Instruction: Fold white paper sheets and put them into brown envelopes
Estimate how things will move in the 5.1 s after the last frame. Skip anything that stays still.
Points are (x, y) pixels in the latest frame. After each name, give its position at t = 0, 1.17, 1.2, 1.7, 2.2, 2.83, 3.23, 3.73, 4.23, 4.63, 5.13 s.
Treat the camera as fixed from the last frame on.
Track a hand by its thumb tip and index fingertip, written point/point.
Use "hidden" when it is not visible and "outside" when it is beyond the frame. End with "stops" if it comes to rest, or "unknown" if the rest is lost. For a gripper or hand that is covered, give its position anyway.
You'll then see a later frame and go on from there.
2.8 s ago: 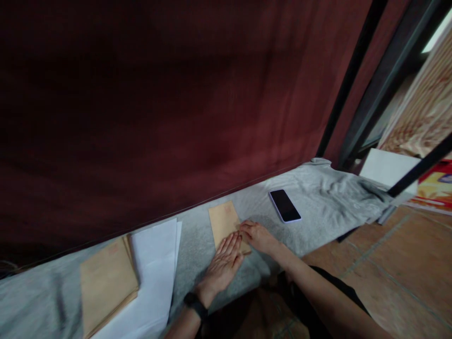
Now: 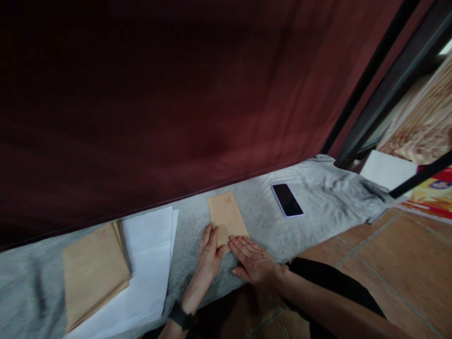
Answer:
brown envelope: (229, 224) (225, 220) (226, 219) (229, 201) (229, 221) stops
left hand: (220, 246)/(219, 228) (226, 243)/(212, 225) (227, 243)/(213, 224) (235, 233)/(232, 227) (233, 246)/(229, 241) (221, 240)/(217, 240) (238, 222)/(239, 210) (233, 208)/(234, 197) (233, 254)/(235, 236) (225, 255)/(233, 242) (220, 261)/(232, 243)
right hand: (234, 272)/(230, 246) (241, 255)/(239, 236) (240, 254)/(239, 236) (245, 223)/(243, 233) (242, 242)/(237, 254) (236, 260)/(231, 236) (233, 259)/(232, 238) (237, 258)/(232, 236) (241, 254)/(235, 237) stops

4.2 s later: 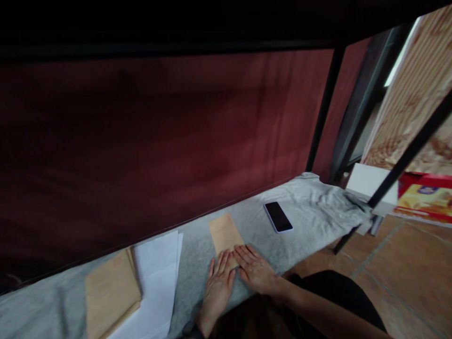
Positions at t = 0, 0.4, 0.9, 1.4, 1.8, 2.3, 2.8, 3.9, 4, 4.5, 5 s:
left hand: (232, 272)/(234, 255) (225, 273)/(232, 261) (221, 280)/(232, 262) (221, 280)/(232, 263) (221, 280)/(232, 263) (221, 280)/(232, 263) (223, 278)/(231, 265) (230, 240)/(231, 228) (231, 253)/(232, 238) (233, 287)/(232, 263) (232, 289)/(230, 266)
right hand: (239, 271)/(232, 255) (239, 270)/(233, 255) (239, 270)/(232, 254) (238, 270)/(232, 255) (239, 270)/(232, 255) (239, 270)/(233, 256) (233, 264)/(227, 251) (235, 267)/(230, 252) (236, 267)/(231, 252) (236, 273)/(230, 256) (244, 268)/(238, 251)

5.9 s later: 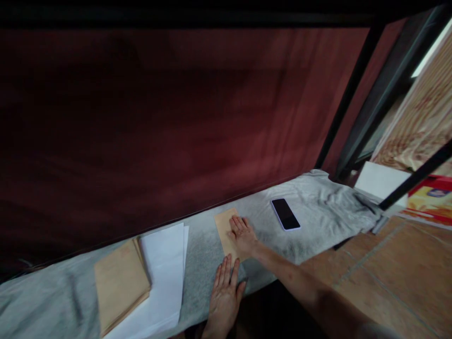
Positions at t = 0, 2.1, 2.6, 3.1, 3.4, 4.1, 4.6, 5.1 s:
brown envelope: (233, 234) (243, 226) (257, 222) (261, 223) stops
white paper sheet: (158, 282) (158, 282) (158, 282) (163, 269) (200, 264) (220, 256) (226, 249) (223, 254)
right hand: (229, 235)/(228, 223) (260, 232)/(255, 229) (274, 231)/(268, 221) (259, 243)/(259, 230) (254, 245)/(251, 237) (241, 248)/(237, 236) (248, 237)/(239, 233) (230, 255)/(225, 244)

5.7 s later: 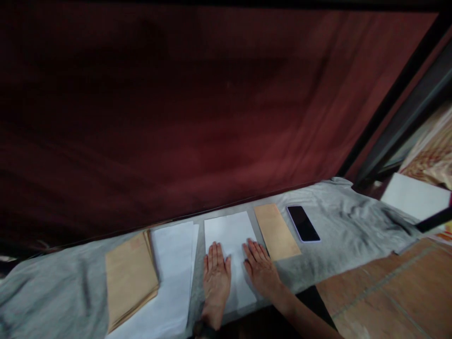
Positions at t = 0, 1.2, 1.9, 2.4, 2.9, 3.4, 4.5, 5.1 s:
white paper sheet: (233, 259) (234, 258) (238, 264) (238, 278) (232, 258) (231, 253) stops
left hand: (228, 260)/(220, 246) (228, 272)/(221, 254) (223, 304)/(233, 283) (214, 324)/(218, 308) (213, 282)/(213, 285) (211, 268)/(206, 259) (229, 263)/(229, 244) (221, 256)/(212, 244)
right hand: (247, 262)/(243, 246) (244, 290)/(239, 268) (261, 304)/(249, 280) (274, 289)/(265, 287) (261, 250)/(262, 259) (257, 249)/(253, 233) (230, 250)/(229, 238) (242, 246)/(244, 230)

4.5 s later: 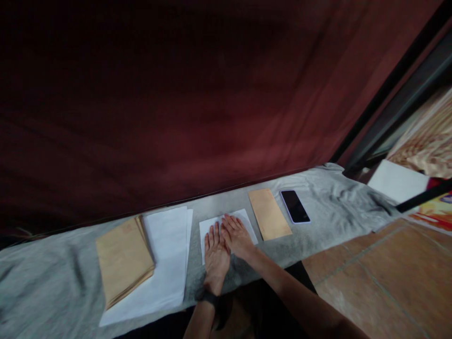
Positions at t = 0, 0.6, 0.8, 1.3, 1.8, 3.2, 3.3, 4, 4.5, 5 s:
left hand: (224, 244)/(223, 227) (215, 239)/(206, 228) (231, 230)/(225, 219) (211, 241)/(201, 231) (208, 244)/(204, 243) (203, 249)/(193, 231) (203, 249)/(193, 231) (221, 246)/(214, 231) (215, 252)/(210, 236) (215, 252)/(207, 236)
right hand: (225, 232)/(223, 222) (236, 228)/(238, 214) (236, 228)/(238, 214) (236, 228)/(239, 214) (235, 227)/(238, 214) (244, 245)/(239, 232) (235, 245)/(230, 232) (234, 244)/(231, 229) (217, 241)/(216, 228) (236, 235)/(237, 220)

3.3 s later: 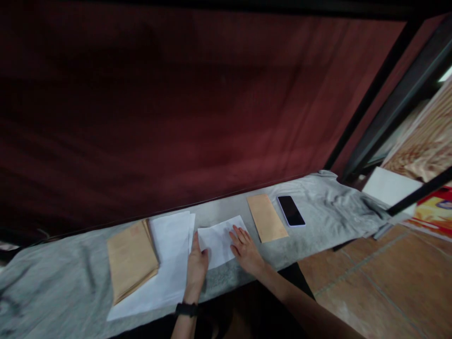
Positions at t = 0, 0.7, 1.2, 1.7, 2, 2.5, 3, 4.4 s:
left hand: (204, 250)/(195, 233) (221, 247)/(215, 234) (215, 253)/(210, 238) (215, 253)/(208, 238) (219, 255)/(214, 240) (207, 258)/(202, 247) (204, 259)/(199, 256) (228, 276)/(234, 257)
right hand: (234, 246)/(230, 234) (233, 245)/(231, 232) (217, 243)/(216, 230) (235, 238)/(236, 224) (237, 238)/(238, 223) (236, 238)/(238, 223) (240, 243)/(235, 230) (243, 265)/(232, 257)

